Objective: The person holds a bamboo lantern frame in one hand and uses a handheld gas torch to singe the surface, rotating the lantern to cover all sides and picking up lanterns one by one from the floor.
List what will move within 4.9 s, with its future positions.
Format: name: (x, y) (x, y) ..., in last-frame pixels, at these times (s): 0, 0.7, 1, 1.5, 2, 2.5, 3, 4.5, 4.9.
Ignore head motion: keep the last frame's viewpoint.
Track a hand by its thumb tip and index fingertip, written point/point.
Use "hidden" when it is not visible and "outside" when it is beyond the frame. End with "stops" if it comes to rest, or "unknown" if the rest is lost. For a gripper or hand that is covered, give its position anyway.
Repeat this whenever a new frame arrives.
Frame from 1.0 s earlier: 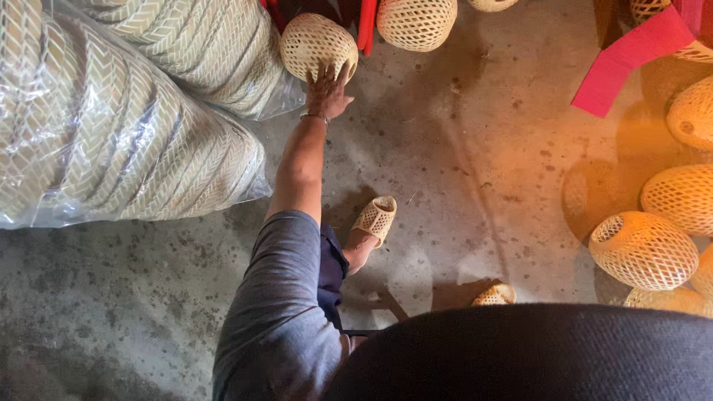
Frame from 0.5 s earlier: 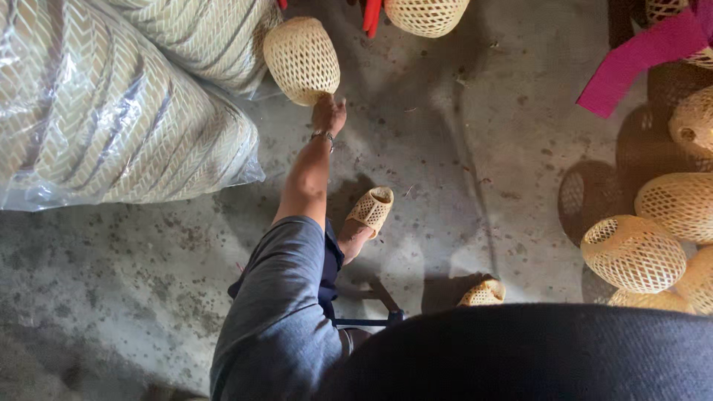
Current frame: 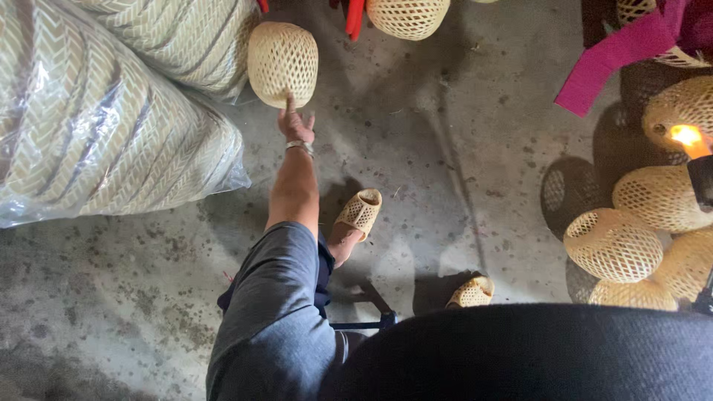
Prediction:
woven bamboo lantern frame: (282, 65) (304, 44) (331, 84) (388, 97) (399, 105) (393, 113) (390, 113) (396, 170) (374, 175)
handheld gas torch: (706, 217) outside (692, 255) (525, 239) (514, 268) (500, 261) (509, 268) (542, 306) (555, 317)
left hand: (288, 92)/(282, 103) (285, 59)/(288, 62) (314, 87)/(313, 85) (360, 103)/(360, 98) (348, 117)/(360, 110) (353, 127)/(358, 121) (360, 132)/(360, 115) (343, 152)/(354, 124) (320, 137)/(344, 134)
right hand: (688, 316)/(680, 319) (684, 304)/(678, 306) (660, 303)/(660, 304) (527, 297)/(536, 285) (509, 313)/(526, 308) (509, 311)/(519, 300) (511, 318)/(522, 308) (553, 366)/(553, 360) (578, 391)/(575, 388)

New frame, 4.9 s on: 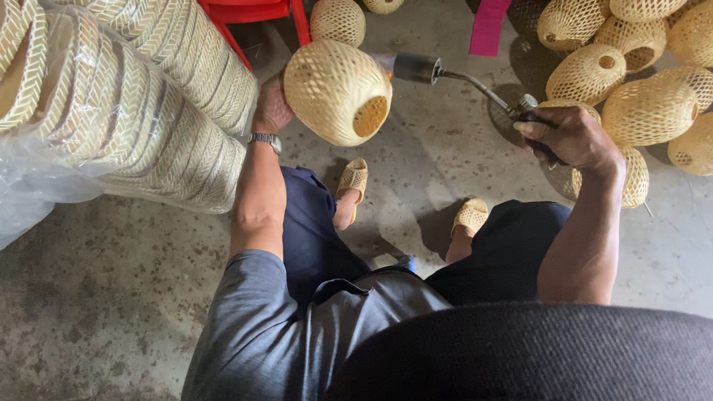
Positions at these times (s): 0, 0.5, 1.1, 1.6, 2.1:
woven bamboo lantern frame: (338, 92) (338, 51) (341, 46) (348, 57) (346, 60)
handheld gas torch: (481, 87) (487, 74) (484, 73) (481, 64) (465, 75)
left hand: (288, 74)/(304, 67) (296, 71)/(324, 68) (288, 63)/(320, 63) (290, 67)/(313, 64) (290, 63)/(314, 69)
right hand: (521, 127)/(524, 135) (516, 120)/(520, 136) (511, 118)/(513, 129) (508, 109)/(509, 122) (495, 118)/(500, 129)

